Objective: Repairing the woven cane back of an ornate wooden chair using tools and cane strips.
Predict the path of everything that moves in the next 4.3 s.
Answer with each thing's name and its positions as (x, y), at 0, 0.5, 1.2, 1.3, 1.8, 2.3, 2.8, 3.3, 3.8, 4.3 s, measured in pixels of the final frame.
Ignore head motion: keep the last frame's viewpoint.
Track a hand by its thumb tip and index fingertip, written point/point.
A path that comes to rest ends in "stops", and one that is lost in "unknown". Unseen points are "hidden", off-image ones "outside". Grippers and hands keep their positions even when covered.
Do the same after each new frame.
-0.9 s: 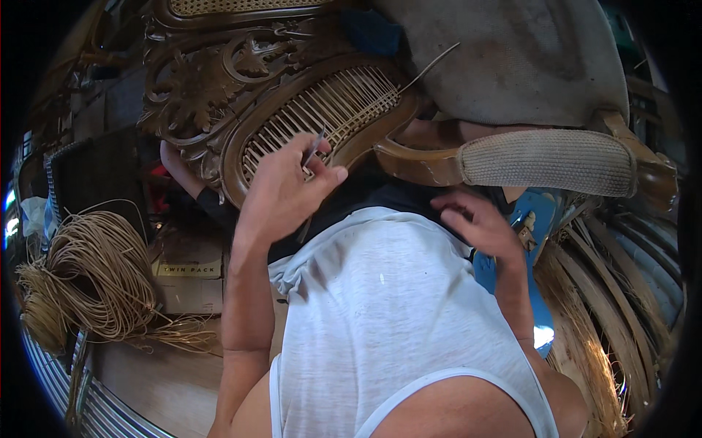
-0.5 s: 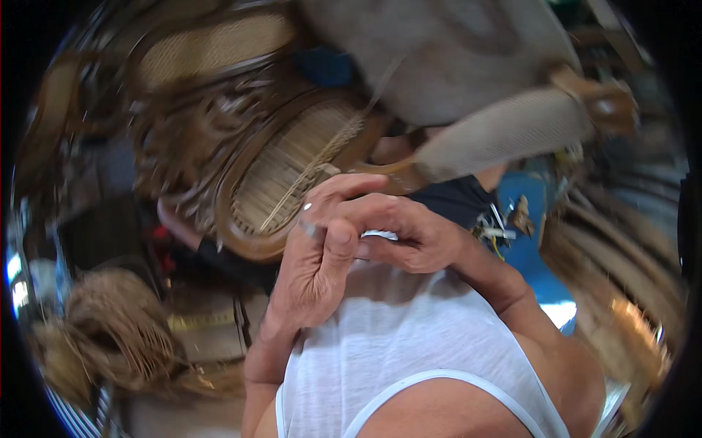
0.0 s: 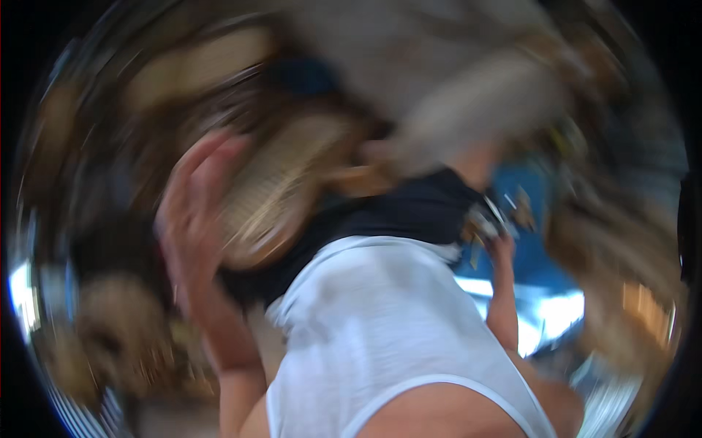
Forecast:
black smartphone: hidden hidden hidden hidden hidden hidden hidden hidden (181, 294) (176, 182)
left hand: (204, 164)/(225, 136) (233, 280)/(241, 276) (226, 264)/(230, 263) (234, 265)/(238, 264) (240, 208)/(243, 209) (245, 218)/(244, 216) (255, 156)/(256, 152) (220, 222)/(217, 212) (160, 301)/(154, 296) (112, 194)/(124, 143)
right hand: (494, 235)/(496, 227) (488, 167)/(492, 166) (549, 116)/(541, 122) (549, 106)/(541, 114) (571, 109)/(563, 118) (506, 116)/(496, 120) (523, 149)/(516, 155) (637, 76)/(622, 74) outside outside

